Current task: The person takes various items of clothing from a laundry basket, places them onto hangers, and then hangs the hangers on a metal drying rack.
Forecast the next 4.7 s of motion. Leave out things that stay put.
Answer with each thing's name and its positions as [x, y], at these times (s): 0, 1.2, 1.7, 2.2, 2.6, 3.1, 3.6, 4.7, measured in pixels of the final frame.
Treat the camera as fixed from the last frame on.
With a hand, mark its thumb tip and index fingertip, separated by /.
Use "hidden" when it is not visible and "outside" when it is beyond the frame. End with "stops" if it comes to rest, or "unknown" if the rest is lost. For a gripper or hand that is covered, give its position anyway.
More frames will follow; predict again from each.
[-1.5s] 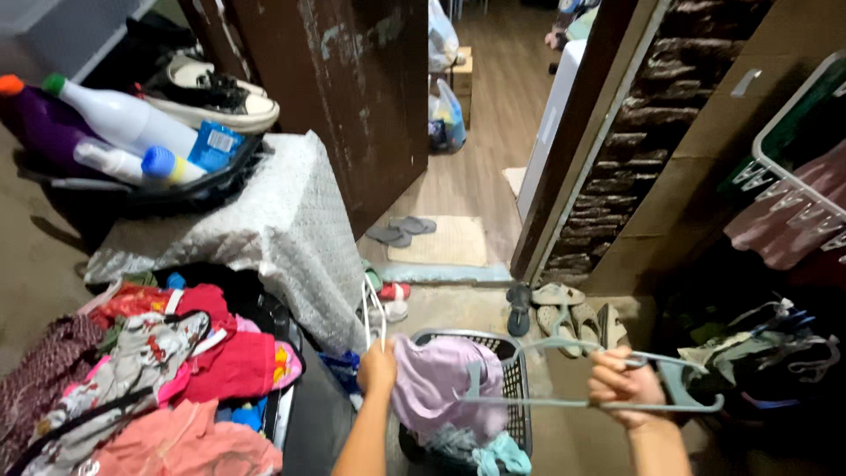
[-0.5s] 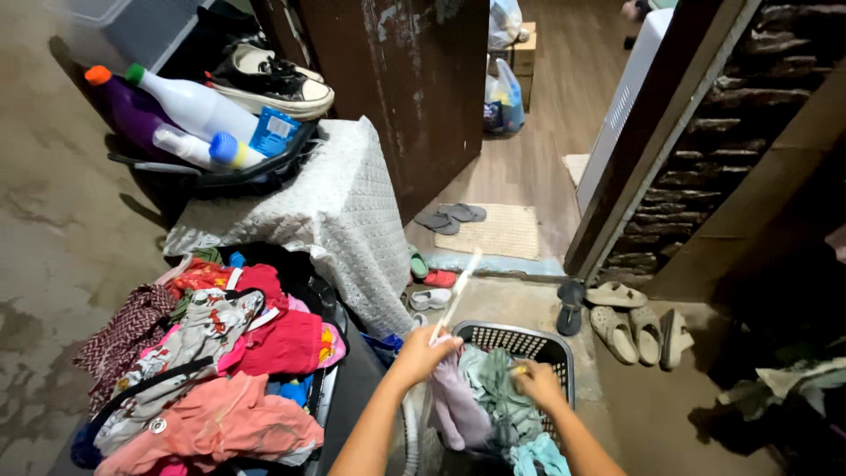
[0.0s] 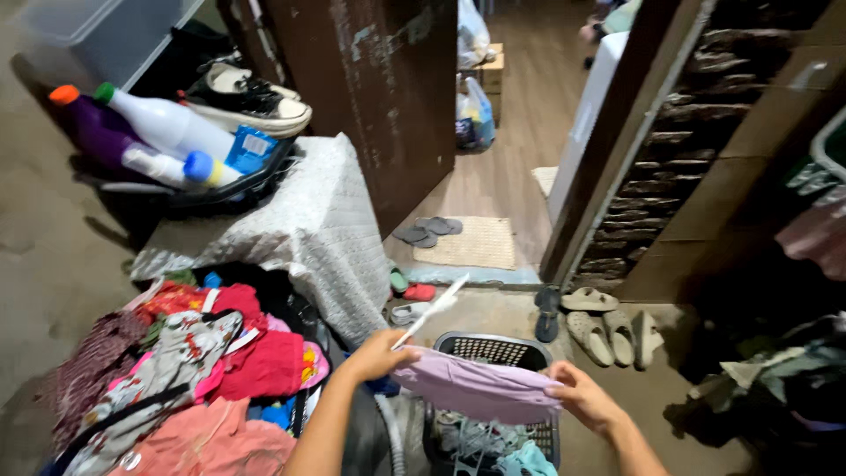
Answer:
lilac shirt: [478, 386] [575, 419] [547, 384] [562, 423] [540, 386] [544, 410] [521, 387] [532, 369]
white plastic hanger: [432, 311] [440, 309] [480, 315] [513, 267] [636, 272] [715, 335] [510, 355] [572, 328]
left hand: [417, 357]/[414, 351] [470, 307]/[482, 309] [516, 359]/[516, 354] [530, 417]/[532, 406] [473, 391]/[487, 364] [488, 405]/[495, 359] [457, 358]/[467, 321] [516, 325]/[512, 317]
right hand: [544, 391]/[546, 379] [529, 362]/[533, 342] [568, 351]/[566, 346] [590, 347]/[580, 353] [641, 369]/[630, 362] [642, 398]/[631, 389] [605, 408]/[605, 399] [657, 393]/[661, 369]

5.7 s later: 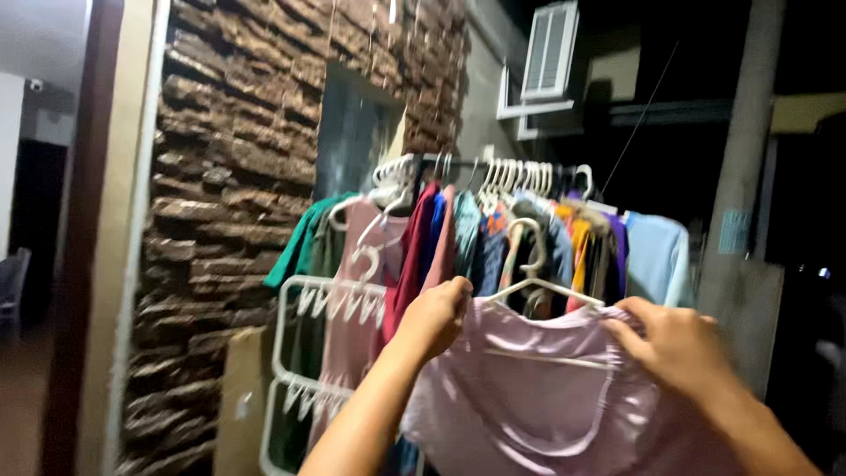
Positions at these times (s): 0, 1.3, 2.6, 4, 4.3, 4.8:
lilac shirt: [549, 397] [492, 267] [468, 271] [486, 256] stops
white plastic hanger: [535, 288] [493, 157] [482, 171] [476, 164] [476, 164] hidden
left hand: [464, 298]/[468, 288] [460, 206]/[457, 207] [453, 252]/[469, 225] [444, 236]/[444, 212] [463, 293]/[451, 270] outside
right hand: [605, 326]/[618, 316] [517, 179]/[519, 178] [482, 210]/[488, 182] [476, 249]/[491, 237] [461, 366]/[481, 366] outside

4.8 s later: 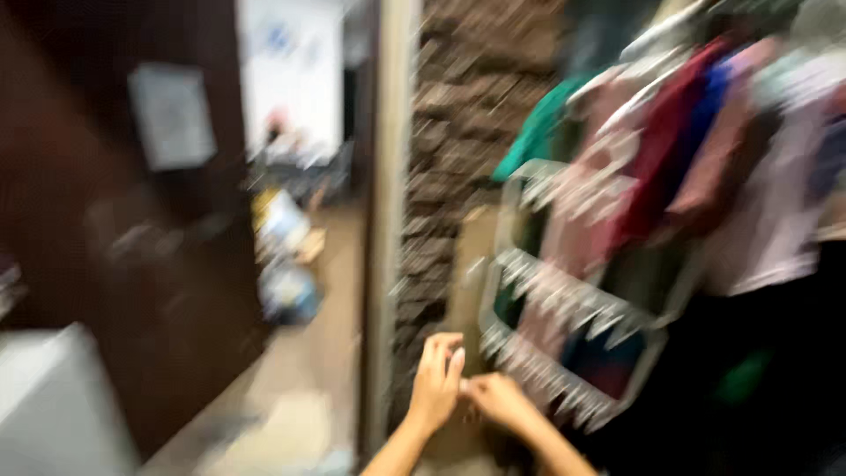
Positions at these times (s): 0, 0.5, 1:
left hand: [458, 355]/[457, 340] outside outside
right hand: [465, 387]/[468, 400] outside outside

